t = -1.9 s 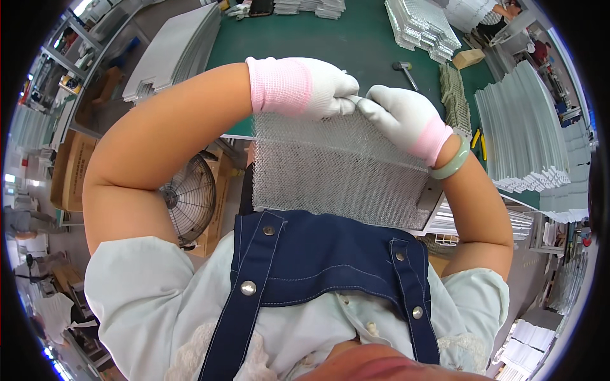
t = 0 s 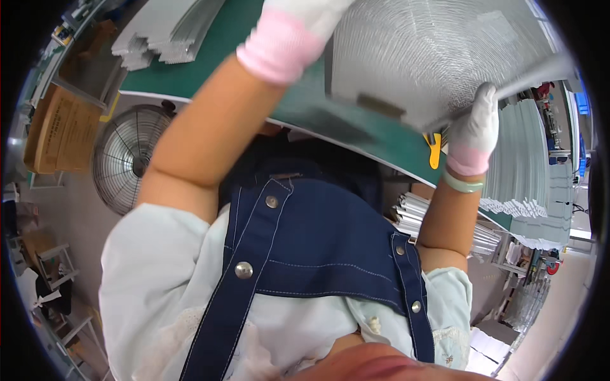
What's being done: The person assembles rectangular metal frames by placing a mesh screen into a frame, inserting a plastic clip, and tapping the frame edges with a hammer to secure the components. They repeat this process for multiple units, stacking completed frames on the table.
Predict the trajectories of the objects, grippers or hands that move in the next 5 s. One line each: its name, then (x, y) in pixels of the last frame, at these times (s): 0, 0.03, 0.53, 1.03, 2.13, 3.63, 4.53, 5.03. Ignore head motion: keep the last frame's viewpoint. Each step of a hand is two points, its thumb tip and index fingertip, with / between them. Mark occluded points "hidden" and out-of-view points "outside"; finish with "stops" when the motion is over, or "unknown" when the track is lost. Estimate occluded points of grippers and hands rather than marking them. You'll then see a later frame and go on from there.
metal-framed mesh filter: (429, 52) (434, 52) (378, 167) (388, 152) (410, 52) (419, 52) (379, 103) (383, 106)
left hand: (368, 11)/(368, 4) outside (315, 119)/(325, 105) (312, 109)/(317, 101) outside outside (369, 17)/(366, 13) (370, 21)/outside
right hand: (474, 84)/(460, 81) (478, 87)/(463, 82) (373, 135)/(373, 120) (372, 133)/(372, 121) (427, 91)/(430, 70) (486, 46)/(482, 15) (443, 65)/(435, 45) (453, 73)/(448, 55)

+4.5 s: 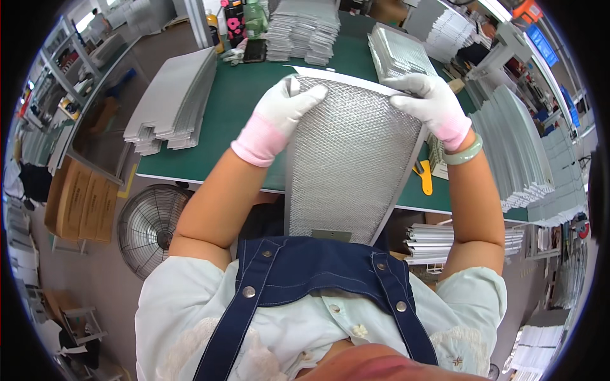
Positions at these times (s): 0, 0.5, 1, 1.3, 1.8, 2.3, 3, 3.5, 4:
metal-framed mesh filter: (349, 157) (352, 159) (352, 157) (348, 162) (339, 168) (335, 173) (334, 170) (337, 77) (343, 100)
left hand: (319, 87)/(319, 80) (322, 89)/(303, 59) (325, 87)/(313, 59) (325, 87)/(310, 63) (319, 92)/(300, 68) (305, 114)/(293, 81) (310, 121)/(288, 89) (409, 142)/(410, 117) (393, 160)/(388, 140)
right hand: (394, 102)/(384, 86) (404, 106)/(397, 90) (406, 105)/(397, 88) (355, 89)/(369, 85) (331, 89)/(344, 81) (331, 103)/(329, 84) (335, 101)/(337, 81) (401, 155)/(405, 138) (398, 132)/(407, 132)

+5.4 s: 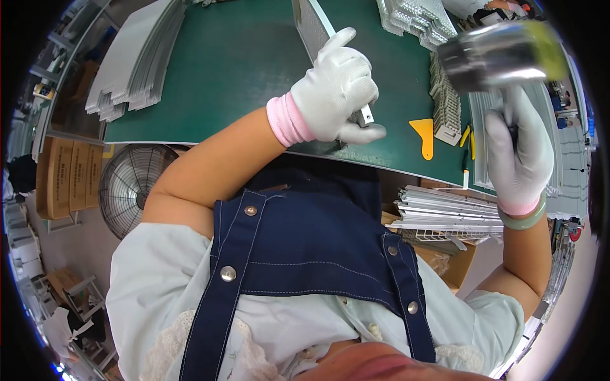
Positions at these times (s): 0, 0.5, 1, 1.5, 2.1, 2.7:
metal-framed mesh filter: (319, 40) (316, 40) (327, 30) (334, 40) (331, 42) (335, 46)
black-handled hammer: (507, 95) (422, 82) (401, 138) stops
left hand: (374, 133)/(360, 101) (371, 131)/(361, 106) (382, 123)/(374, 98) (408, 116)/(400, 96) (412, 121)/(417, 96) (411, 115)/(424, 85)
right hand: (469, 121)/(463, 78) (423, 106)/(424, 83) unknown

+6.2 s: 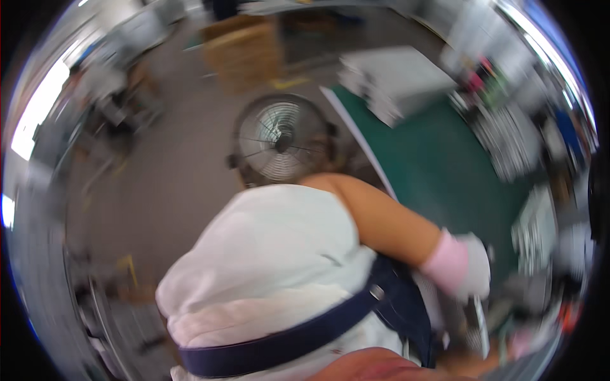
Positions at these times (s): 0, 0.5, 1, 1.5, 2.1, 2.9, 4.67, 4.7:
metal-framed mesh filter: (474, 322) (460, 322) (464, 320) (469, 311) (467, 313) (461, 311) (462, 166) (462, 165)
black-handled hammer: (471, 299) (471, 299) (471, 299) (471, 299) (471, 299) hidden (533, 215) (532, 214)
gray power screwdriver with feeder: (522, 295) (506, 284) (506, 282) (531, 290) (532, 293) (529, 293) hidden hidden
left hand: (460, 299)/(461, 289) (447, 298)/(456, 294) (455, 297)/(463, 295) (482, 293)/(488, 285) (478, 295)/(492, 292) (476, 299)/(476, 281) (430, 151)/(434, 145) (430, 150)/(434, 144)
right hand: (557, 290)/(566, 288) (554, 297)/(556, 297) (554, 297)/(555, 296) unknown

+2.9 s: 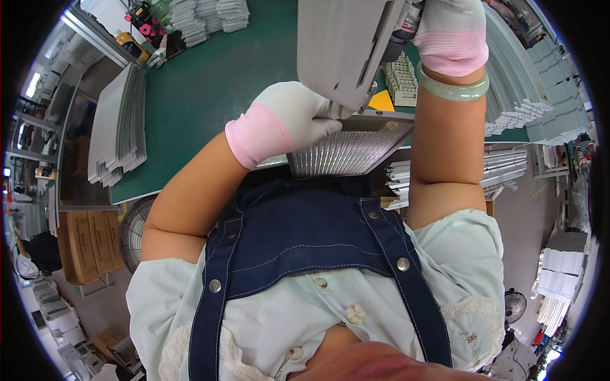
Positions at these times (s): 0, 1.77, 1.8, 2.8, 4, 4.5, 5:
metal-framed mesh filter: (351, 145) (200, 97) (199, 96) (245, 111) (506, 114) (509, 41) (517, 52)
black-handled hammer: hidden (293, 7) (289, 8) (304, 51) (328, 74) stops
gray power screwdriver with feeder: (351, 46) outside stops
left hand: (337, 124)/(315, 115) (154, 146)/(153, 136) (153, 146)/(152, 136) (269, 180)/(271, 149) (244, 154)/(237, 133) (287, 148)/(286, 123) (282, 146)/(282, 121)
right hand: outside (302, 39)/(316, 31) (295, 32)/(310, 24) (314, 76)/(327, 73) (545, 199)/(542, 185) (559, 91)/(553, 86) (552, 98)/(553, 102)

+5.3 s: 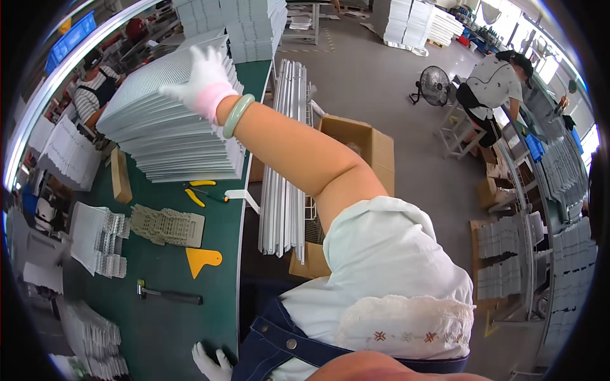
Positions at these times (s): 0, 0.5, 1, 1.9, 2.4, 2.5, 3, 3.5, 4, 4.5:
fine notched mesh sheet: hidden hidden hidden hidden (183, 325) (184, 327) (198, 332) stops
coarse notched mesh sheet: (78, 333) (78, 333) (78, 333) (78, 333) (78, 333) (78, 333) (72, 329) (66, 321) (59, 334) (189, 344)
left hand: (214, 351)/(194, 342) outside outside unknown
right hand: (170, 88)/(199, 49) (217, 322)/(205, 316) (231, 337)/(221, 327) (230, 312)/(213, 313) (211, 339)/(186, 331) (215, 340)/(190, 335) (218, 344)/(192, 334) (219, 346)/(193, 334) (215, 342)/(190, 333) (178, 349)/(161, 321)

